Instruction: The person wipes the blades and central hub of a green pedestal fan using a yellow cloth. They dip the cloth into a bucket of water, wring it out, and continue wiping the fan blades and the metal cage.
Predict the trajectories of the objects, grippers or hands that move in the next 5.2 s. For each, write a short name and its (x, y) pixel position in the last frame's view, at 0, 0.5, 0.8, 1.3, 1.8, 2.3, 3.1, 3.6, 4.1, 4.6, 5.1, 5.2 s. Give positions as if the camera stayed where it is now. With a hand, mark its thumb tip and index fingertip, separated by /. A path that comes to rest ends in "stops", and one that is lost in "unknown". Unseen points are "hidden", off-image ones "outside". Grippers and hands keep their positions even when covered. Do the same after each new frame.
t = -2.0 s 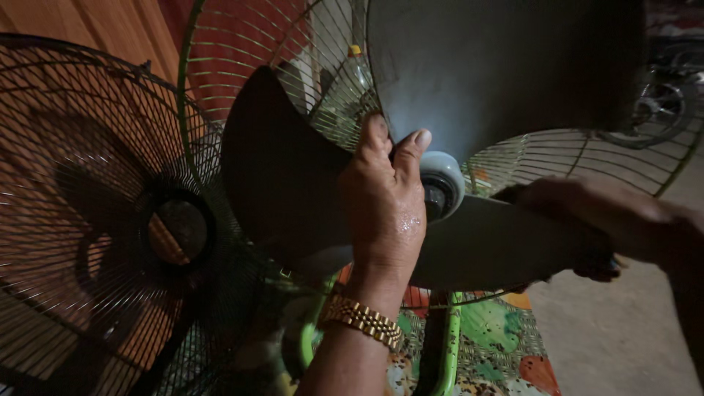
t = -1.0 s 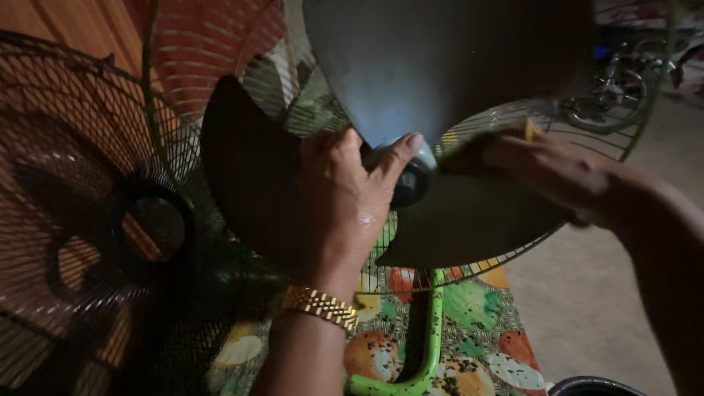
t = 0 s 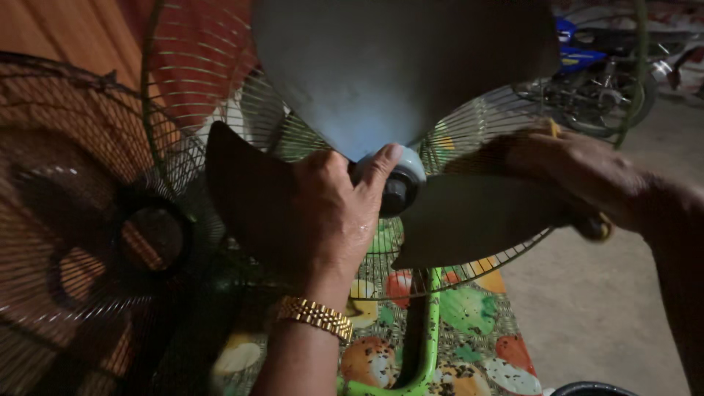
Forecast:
grey three-blade fan propeller: (393, 183) (388, 186) (391, 181) (389, 177) (382, 169) (372, 170) (369, 175) (361, 178) (366, 173) stops
yellow printed cloth: (533, 165) (560, 217) (564, 167) (577, 155) (578, 119) (575, 118) (570, 230) (517, 266) (546, 239) (520, 259) (532, 257) (503, 269)
left hand: (397, 150)/(351, 169) (396, 148)/(358, 157) (389, 146)/(355, 173) (386, 159)/(348, 169) (491, 161)/(482, 133) (461, 130)/(462, 133) (458, 127)/(460, 133) (451, 120)/(455, 120) (432, 116)/(433, 108) (431, 115)/(435, 105) (420, 120)/(425, 117) (421, 127)/(427, 122)
right hand: (527, 142)/(511, 169) (552, 169)/(523, 196) (543, 143)/(544, 167) (540, 174)/(518, 137) (544, 149)/(524, 113) (554, 141)/(538, 112) (516, 224)/(540, 177) (550, 186)/(504, 187) (554, 148)/(519, 149) (548, 190)/(522, 192) (560, 164)/(538, 164) (523, 179)/(502, 182)

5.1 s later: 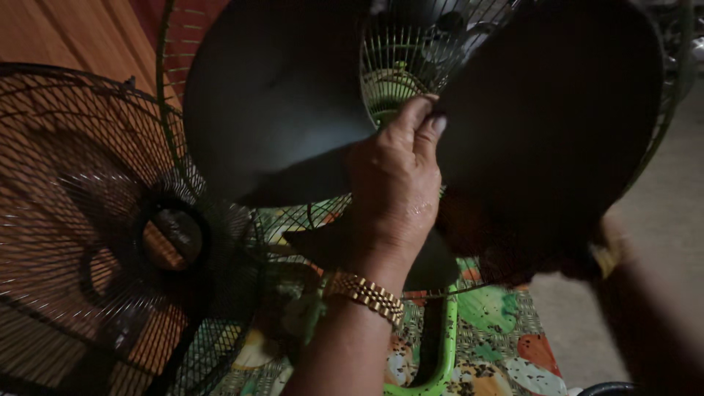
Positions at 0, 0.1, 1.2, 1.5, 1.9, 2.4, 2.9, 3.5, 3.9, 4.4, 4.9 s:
grey three-blade fan propeller: (380, 171) (381, 170) (397, 166) (393, 162) (395, 164) (395, 164) (390, 163) (407, 180) (406, 179) (402, 181) (409, 167)
yellow printed cloth: (556, 259) (525, 271) (550, 240) (611, 245) (592, 254) (668, 126) (558, 267) (547, 250) (539, 231) (515, 188) (505, 189)
left hand: (438, 119)/(443, 115) (439, 127)/(445, 121) (440, 111)/(438, 109) (433, 111)/(435, 116) (450, 110)/(448, 98) (446, 120)/(451, 106) (440, 110)/(446, 106) (402, 106)/(403, 109) (401, 170)/(378, 142) (426, 201)/(367, 134) (416, 204)/(365, 144)
right hand: (586, 162)/(562, 162) (546, 177)/(524, 181) (571, 153)/(533, 166) (634, 170)/(580, 165) (614, 169)/(563, 170) (681, 84)/(608, 84) (574, 214)/(546, 227) (593, 199)/(554, 198) (585, 190)/(552, 189) (483, 190)/(486, 201) (450, 168)/(462, 192)

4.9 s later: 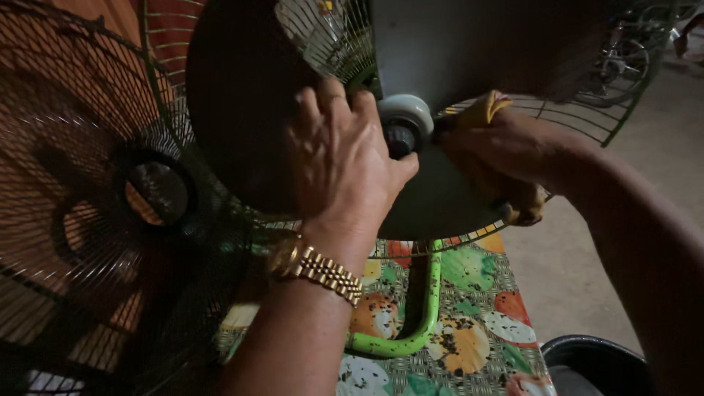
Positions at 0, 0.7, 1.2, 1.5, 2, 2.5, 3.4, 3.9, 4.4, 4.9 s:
grey three-blade fan propeller: (401, 130) (403, 135) (398, 132) (398, 133) (396, 128) (396, 130) (383, 134) (379, 131) (386, 131) (376, 130)
yellow printed cloth: (495, 154) (490, 198) (489, 176) (503, 215) (516, 144) (544, 138) (565, 184) (569, 198) (541, 233) (584, 199)
left hand: (407, 168)/(357, 105) (411, 173)/(372, 100) (418, 162)/(372, 88) (412, 164)/(368, 98) (420, 154)/(357, 96) (420, 151)/(352, 100) (412, 151)/(342, 118) (412, 142)/(346, 126) (415, 145)/(346, 128) (411, 135)/(361, 128)
right hand: (442, 132)/(452, 158) (450, 156)/(453, 206) (441, 135)/(438, 159) (440, 169)/(442, 191) (465, 143)/(461, 138) (506, 141)/(478, 159) (583, 122)/(553, 127) (580, 117)/(549, 131) (553, 125)/(527, 148) (531, 114)/(511, 136)

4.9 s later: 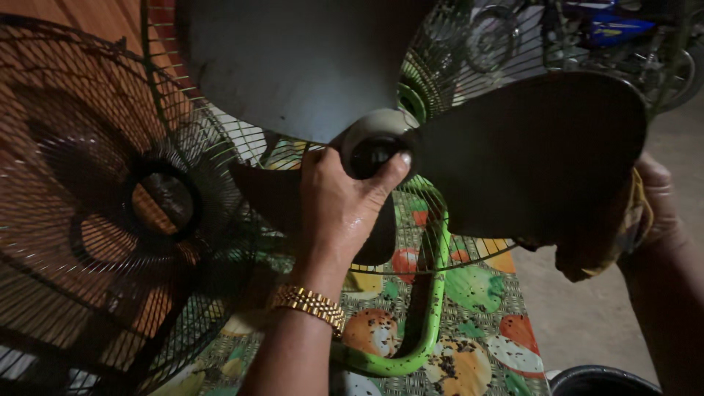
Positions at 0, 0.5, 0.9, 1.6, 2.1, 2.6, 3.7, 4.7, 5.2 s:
grey three-blade fan propeller: (378, 148) (390, 150) (382, 144) (382, 146) (388, 148) (394, 154) (392, 151) (382, 157) (380, 156)
yellow printed cloth: (600, 231) (539, 267) (581, 250) (617, 230) (667, 130) (548, 118) (565, 154) (549, 222) (515, 275)
left hand: (412, 157)/(365, 145) (422, 159)/(355, 142) (420, 156)/(363, 145) (415, 155)/(359, 146) (423, 162)/(355, 152) (362, 156)/(353, 132) (416, 177)/(354, 129) (407, 176)/(338, 129) (406, 174)/(347, 137)
right hand: (546, 138)/(525, 158) (467, 141)/(466, 154) (461, 142)/(461, 152) (547, 174)/(531, 177) (534, 164)/(522, 161) (492, 157)/(482, 149) (535, 153)/(521, 145) (535, 169)/(500, 172) (468, 189)/(445, 185)

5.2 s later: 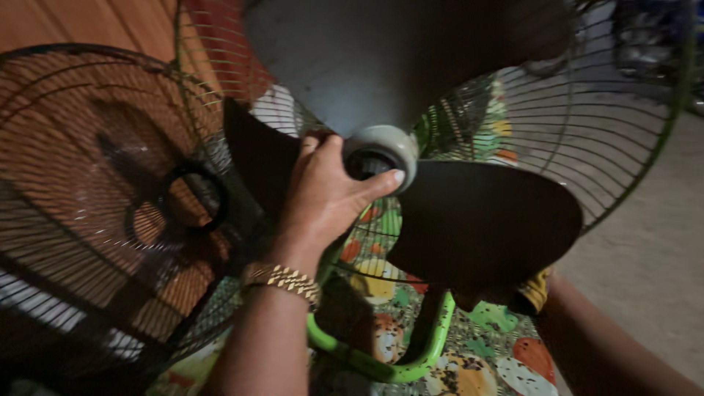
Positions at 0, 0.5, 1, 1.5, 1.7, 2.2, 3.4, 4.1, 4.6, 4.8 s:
grey three-blade fan propeller: (378, 161) (376, 156) (379, 152) (384, 151) (388, 152) (406, 157) (409, 160) (413, 159) (401, 159) (403, 155)
yellow printed cloth: (526, 294) (568, 275) (626, 198) (684, 148) (668, 155) (436, 212) (423, 169) (370, 161) (394, 182) (380, 239)
left hand: (401, 180)/(350, 142) (402, 174)/(344, 146) (408, 165)/(351, 148) (397, 161)/(355, 147) (397, 163)/(350, 143) (407, 164)/(369, 161) (374, 204)/(374, 180) (370, 181)/(379, 169) (312, 157)/(339, 164) (287, 137)/(322, 151)
right hand: (477, 198)/(458, 193) (537, 167)/(513, 162) (672, 145)/(625, 117) (635, 124)/outside (562, 138)/(632, 121) (427, 211)/(468, 191) (399, 190)/(421, 158) (373, 197)/(368, 145) (374, 234)/(363, 200) (370, 275)/(359, 243)

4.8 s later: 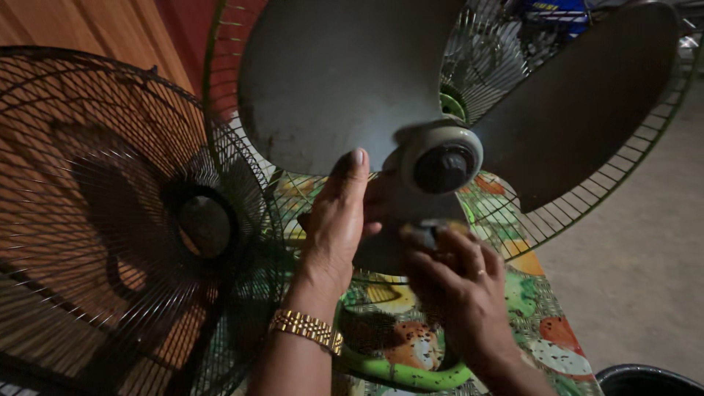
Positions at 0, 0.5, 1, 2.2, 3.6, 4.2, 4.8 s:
grey three-blade fan propeller: (442, 161) (442, 164) (448, 156) (405, 147) hidden hidden hidden
yellow printed cloth: (431, 244) (559, 174) (453, 127) (617, 278) (666, 320) (639, 318) (642, 306)
left hand: (358, 150)/(366, 162) (331, 136)/(341, 143) (368, 146)/(368, 147) (590, 249)/(562, 244) (636, 304)/(639, 287) (634, 334)/(619, 305) (630, 291)/(644, 308)
right hand: (423, 282)/(413, 252) (508, 144)/(520, 110) (434, 195)/(437, 135) (651, 246)/(604, 234) (697, 335)/outside (643, 348)/(677, 326) (638, 296)/(648, 308)

